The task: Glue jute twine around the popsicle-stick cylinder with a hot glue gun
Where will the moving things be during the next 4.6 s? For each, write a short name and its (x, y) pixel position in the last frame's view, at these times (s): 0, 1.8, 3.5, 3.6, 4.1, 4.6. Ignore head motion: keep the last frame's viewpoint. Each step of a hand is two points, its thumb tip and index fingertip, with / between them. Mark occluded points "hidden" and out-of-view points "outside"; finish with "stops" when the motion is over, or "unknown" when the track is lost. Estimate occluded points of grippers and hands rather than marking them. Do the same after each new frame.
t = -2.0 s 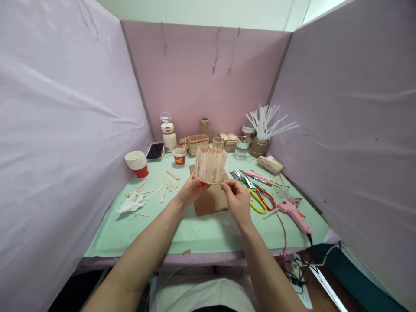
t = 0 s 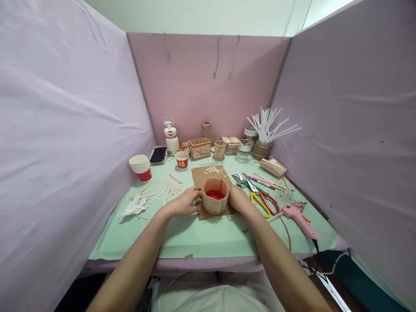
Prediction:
popsicle-stick cylinder with red base: (215, 196) (214, 198) (211, 202) stops
length of jute twine: (218, 215) (215, 217) (212, 220) stops
left hand: (200, 209)/(203, 200) (214, 184)/(214, 184) unknown

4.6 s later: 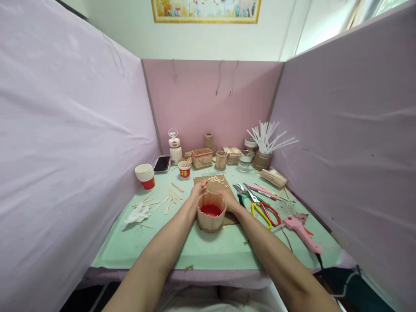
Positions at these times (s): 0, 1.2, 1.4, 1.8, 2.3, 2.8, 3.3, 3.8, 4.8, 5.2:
popsicle-stick cylinder with red base: (211, 212) (211, 212) (211, 212) (211, 208) (200, 195) (204, 195) (212, 191) (201, 181) (205, 186) (208, 187)
pink hot glue gun: (302, 232) (302, 232) (302, 232) (302, 232) (302, 232) (302, 232) (302, 232) (302, 232) (293, 213) (255, 232)
length of jute twine: (213, 231) (214, 233) (214, 232) (217, 220) (224, 200) (225, 204) (229, 203) (216, 207) (220, 227) (221, 227)
right hand: (215, 200)/(217, 203) (214, 200)/(216, 204) (214, 200)/(216, 203) (214, 195)/(215, 199) (229, 188)/(228, 195) (224, 203)/(224, 206) (228, 200)/(229, 206) (221, 251)/(220, 251) (291, 220)/(280, 217) (256, 243)/(247, 242)

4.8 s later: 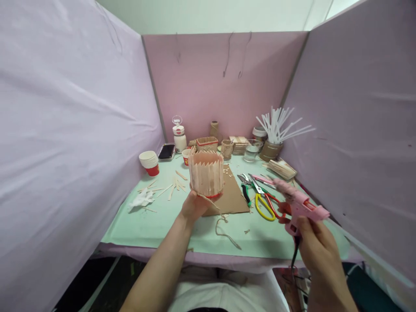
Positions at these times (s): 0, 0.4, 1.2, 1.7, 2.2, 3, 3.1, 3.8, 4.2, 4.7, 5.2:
pink hot glue gun: (299, 205) (255, 222) (240, 228) (240, 228) (241, 227) (244, 226) (245, 226) (250, 225) (253, 224) (256, 224) hidden
left hand: (196, 188)/(211, 176) (198, 194)/(212, 176) (197, 198)/(211, 176) (198, 198)/(212, 176) (198, 197)/(212, 176) (198, 196)/(213, 179) (198, 195)/(213, 182) (197, 195)/(213, 179) (198, 195)/(211, 176) (197, 194)/(211, 177) (196, 191)/(209, 175)
right hand: (296, 213)/(284, 209) (256, 233)/(247, 231) (242, 237)/(229, 220) (240, 239)/(224, 215) unknown

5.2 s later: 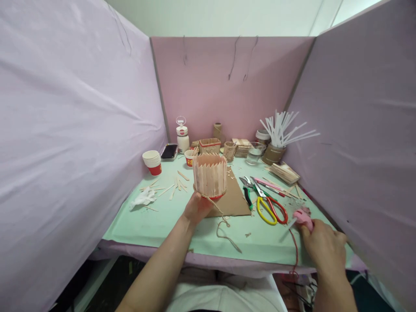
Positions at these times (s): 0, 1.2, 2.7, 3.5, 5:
popsicle-stick cylinder with red base: (210, 176) (217, 178) (216, 181) stops
length of jute twine: (222, 217) (227, 200) (225, 203) stops
left hand: (200, 191)/(212, 176) (214, 199)/(208, 174) (228, 207)/(224, 186) (227, 203)/(221, 187) (229, 204)/(223, 190)

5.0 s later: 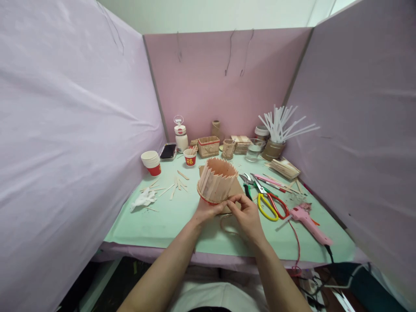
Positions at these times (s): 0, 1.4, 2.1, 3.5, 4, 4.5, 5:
length of jute twine: (226, 202) (227, 209) (223, 200) (217, 199) (221, 200) stops
left hand: (229, 202)/(223, 188) (227, 209)/(201, 179) (222, 195)/(210, 178) (215, 195)/(223, 181) (222, 199)/(224, 185) (222, 197)/(227, 183) (220, 201)/(227, 185)
right hand: (228, 200)/(229, 204) (223, 203)/(218, 205) (222, 200)/(224, 210) (220, 200)/(221, 202) (224, 202)/(224, 205) (228, 204)/(227, 211) (225, 204)/(225, 208)

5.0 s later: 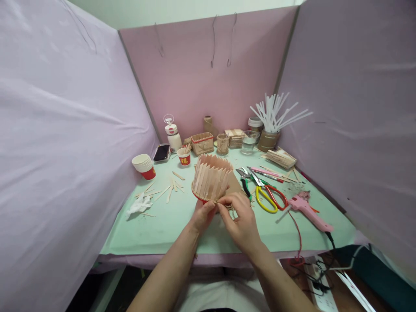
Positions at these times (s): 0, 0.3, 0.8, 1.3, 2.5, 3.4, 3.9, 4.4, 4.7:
length of jute twine: (216, 203) (218, 203) (217, 208) (216, 207) (218, 206) (220, 192) stops
left hand: (214, 201)/(222, 183) (217, 203)/(220, 184) (213, 201)/(227, 190) (209, 197)/(223, 183) (218, 206)/(219, 183) (218, 189)/(210, 178) (216, 192)/(208, 184) stops
right hand: (221, 203)/(220, 207) (222, 205)/(221, 208) (224, 206)/(222, 214) (223, 206)/(222, 214) (222, 205)/(222, 210) (224, 191)/(225, 195) (224, 196)/(218, 192) stops

